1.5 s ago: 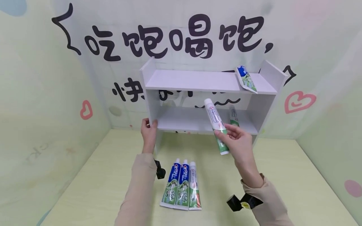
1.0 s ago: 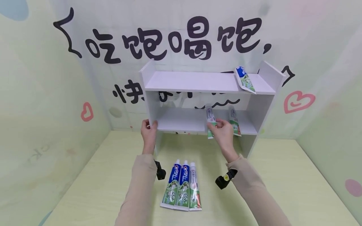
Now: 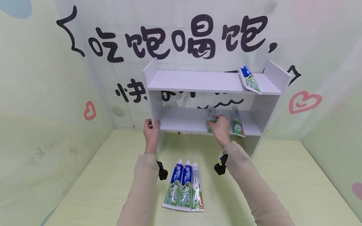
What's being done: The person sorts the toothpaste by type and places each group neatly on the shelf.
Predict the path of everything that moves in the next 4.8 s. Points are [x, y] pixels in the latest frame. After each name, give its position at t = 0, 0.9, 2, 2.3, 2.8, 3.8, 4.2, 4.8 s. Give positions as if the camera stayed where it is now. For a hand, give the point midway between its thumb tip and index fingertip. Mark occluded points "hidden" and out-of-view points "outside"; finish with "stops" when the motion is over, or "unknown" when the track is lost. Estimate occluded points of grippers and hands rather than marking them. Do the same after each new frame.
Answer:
white and green toothpaste tube: [196, 187] [196, 187] [196, 187] [196, 187] [196, 187] [193, 169] [188, 148] [182, 131]
right hand: [205, 120] [211, 134] [191, 180] [190, 182] [191, 182] [187, 162] [182, 143] [178, 126]

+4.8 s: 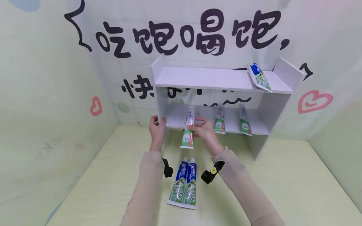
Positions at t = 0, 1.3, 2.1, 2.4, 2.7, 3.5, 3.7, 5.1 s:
white and green toothpaste tube: [189, 128] [189, 119] stops
right hand: [185, 123] [185, 114] [187, 116] [188, 121] [190, 127] [189, 157] [188, 164] [186, 175]

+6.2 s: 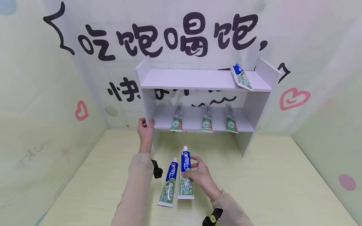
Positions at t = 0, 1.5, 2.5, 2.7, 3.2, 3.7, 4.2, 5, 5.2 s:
blue and green Crest toothpaste tube: [186, 173] [198, 139] [204, 117] [206, 109] [208, 92] [208, 82] [210, 74] stops
right hand: [181, 165] [193, 132] [199, 109] [202, 101] [204, 85] [204, 77] [205, 69] [206, 70] [206, 72]

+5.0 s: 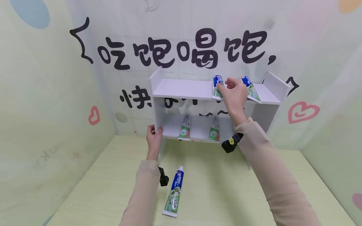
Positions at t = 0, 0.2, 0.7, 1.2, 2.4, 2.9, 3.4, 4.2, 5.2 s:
blue and green Crest toothpaste tube: [175, 191] [175, 191] [175, 191] [175, 191] [175, 191] [175, 192] [174, 191] [177, 190] [196, 167]
right hand: [216, 82] [216, 83] [217, 88] [209, 114] [179, 169] [172, 182] [169, 184] [172, 182] [191, 160]

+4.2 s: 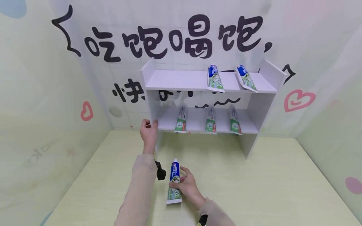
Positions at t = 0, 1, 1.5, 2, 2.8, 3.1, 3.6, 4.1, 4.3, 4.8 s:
blue and green Crest toothpaste tube: [175, 182] [193, 159] [193, 135] [192, 117] [185, 87] [182, 83] [181, 76] stops
right hand: [170, 175] [188, 153] [188, 132] [187, 113] [180, 85] [177, 80] [176, 72] [173, 77] [172, 77] [175, 74]

